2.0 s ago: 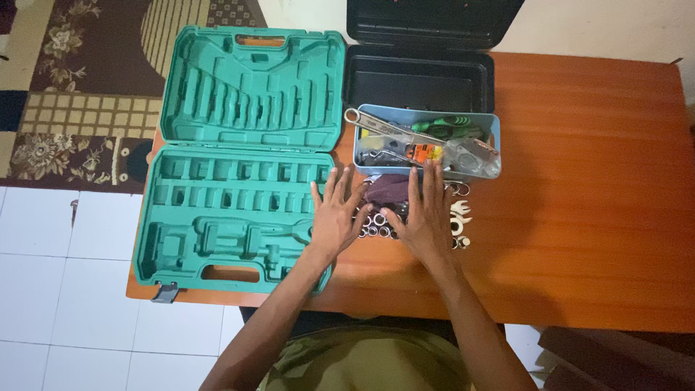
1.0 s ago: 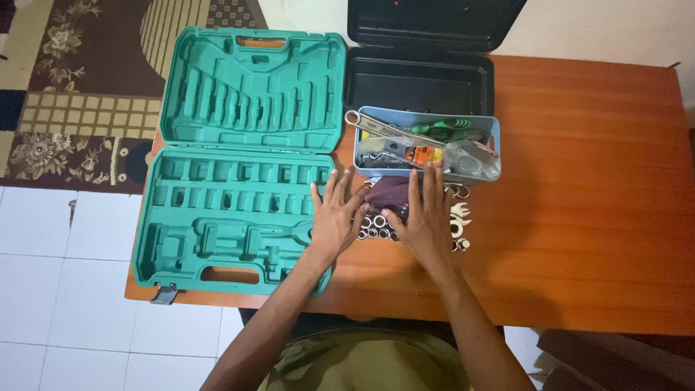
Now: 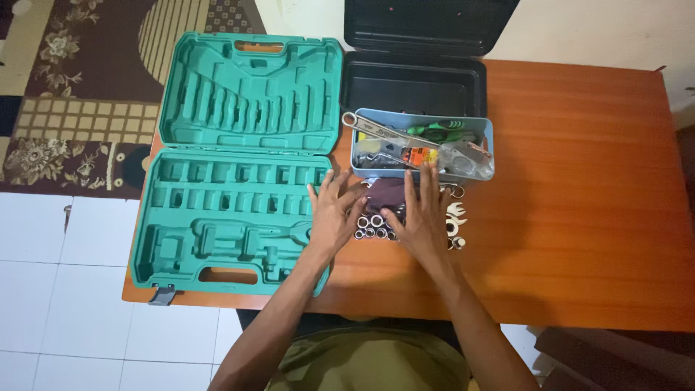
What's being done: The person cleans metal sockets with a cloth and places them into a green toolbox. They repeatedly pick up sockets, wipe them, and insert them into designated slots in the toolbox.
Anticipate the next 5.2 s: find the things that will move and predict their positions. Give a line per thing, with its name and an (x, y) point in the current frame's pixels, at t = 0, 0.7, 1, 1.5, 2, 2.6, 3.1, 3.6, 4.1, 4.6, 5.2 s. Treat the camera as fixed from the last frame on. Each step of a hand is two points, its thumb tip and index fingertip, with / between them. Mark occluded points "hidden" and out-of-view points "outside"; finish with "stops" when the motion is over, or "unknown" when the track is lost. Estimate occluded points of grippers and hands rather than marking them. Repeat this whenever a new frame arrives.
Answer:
dark purple cloth: (386, 193) (403, 210) (442, 223) (459, 233) (482, 268) (479, 254) (467, 233) (408, 206) (395, 212) (397, 210) (405, 193)
chrome swivel socket: (459, 241) (459, 241) (459, 241) (459, 241) (459, 241) (466, 240) (455, 211) (363, 187) (366, 187) (368, 179) (374, 148)
left hand: (363, 200)/(366, 189) (389, 198)/(390, 191) (432, 226)/(432, 204) (429, 241)/(430, 223) (434, 252)/(441, 238) (436, 251)/(444, 232) (452, 224)/(452, 195) (373, 196)/(372, 176) (372, 200)/(373, 182) (371, 188)/(375, 168) (383, 156)/(380, 139)
right hand: (382, 213)/(409, 171) (420, 196)/(423, 185) (470, 179)/(469, 172) (460, 248)/(461, 229) (468, 252)/(474, 235) (466, 242)/(473, 235) (454, 205)/(459, 200) (398, 179)/(398, 172) (393, 183)/(396, 179) (396, 177)/(397, 172) (392, 147)/(394, 139)

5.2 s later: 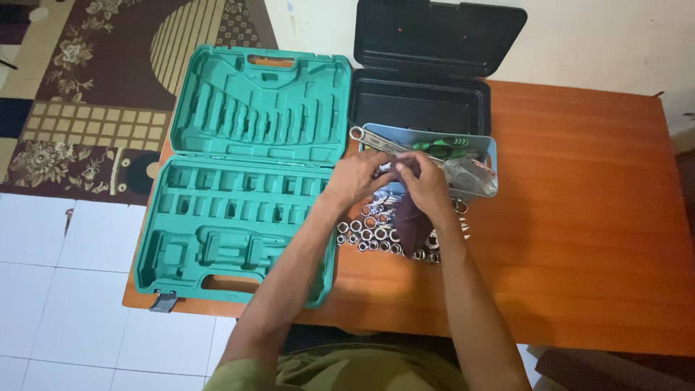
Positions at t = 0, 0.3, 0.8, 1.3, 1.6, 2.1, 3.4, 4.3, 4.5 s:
right hand: (400, 167)/(403, 159) (394, 166)/(399, 161) (403, 167)/(403, 160) (404, 168)/(402, 162) (400, 172)/(401, 164) (404, 160)/(400, 150) (402, 166)/(399, 155) (399, 164)/(401, 157) (419, 146)/(416, 146)

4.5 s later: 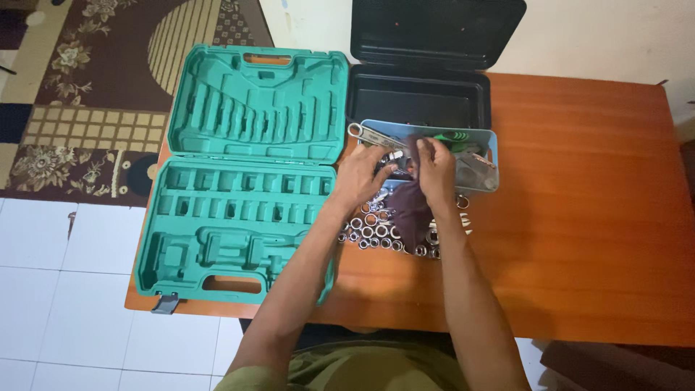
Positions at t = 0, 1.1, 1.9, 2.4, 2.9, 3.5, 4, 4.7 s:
left hand: (395, 168)/(391, 151) (389, 168)/(386, 153) (391, 164)/(386, 148) (392, 169)/(395, 150) (392, 168)/(396, 149) (394, 171)/(388, 129) (392, 169)/(389, 138) (395, 170)/(391, 150)
right hand: (418, 141)/(416, 140) (397, 156)/(399, 156) (401, 162)/(402, 158) (395, 162)/(396, 156) (397, 165)/(396, 155) (396, 165)/(392, 155) (395, 162)/(393, 150) (403, 163)/(401, 146)

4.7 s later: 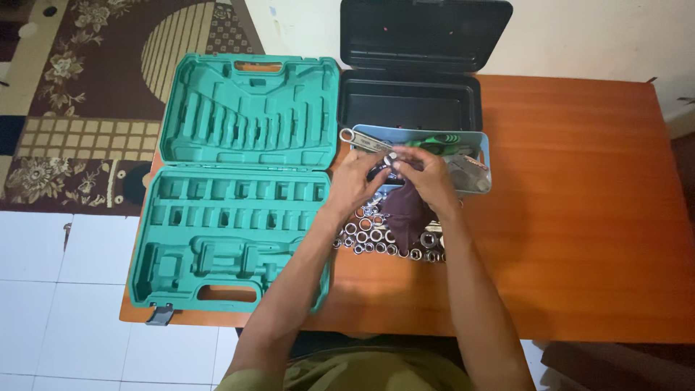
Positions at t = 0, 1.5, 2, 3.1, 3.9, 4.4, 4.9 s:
right hand: (395, 165)/(393, 149) (400, 165)/(397, 152) (407, 154)/(402, 148) (401, 162)/(403, 151) (398, 164)/(400, 152) (407, 157)/(407, 153) (401, 157)/(404, 139)

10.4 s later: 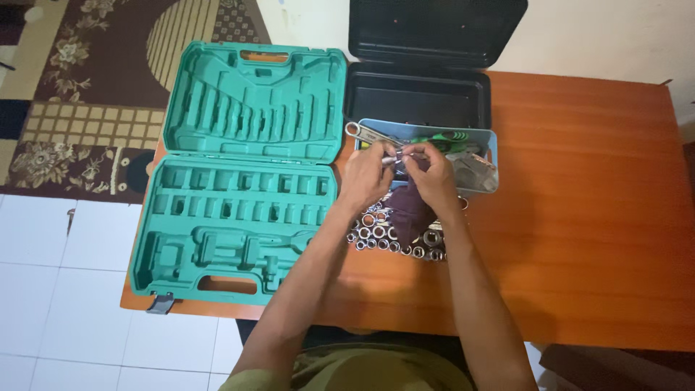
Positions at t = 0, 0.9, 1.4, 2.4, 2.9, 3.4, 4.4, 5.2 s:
left hand: (389, 166)/(390, 152) (386, 164)/(390, 148) (402, 165)/(398, 146) (397, 164)/(399, 144) (405, 166)/(402, 149) (398, 166)/(400, 151) stops

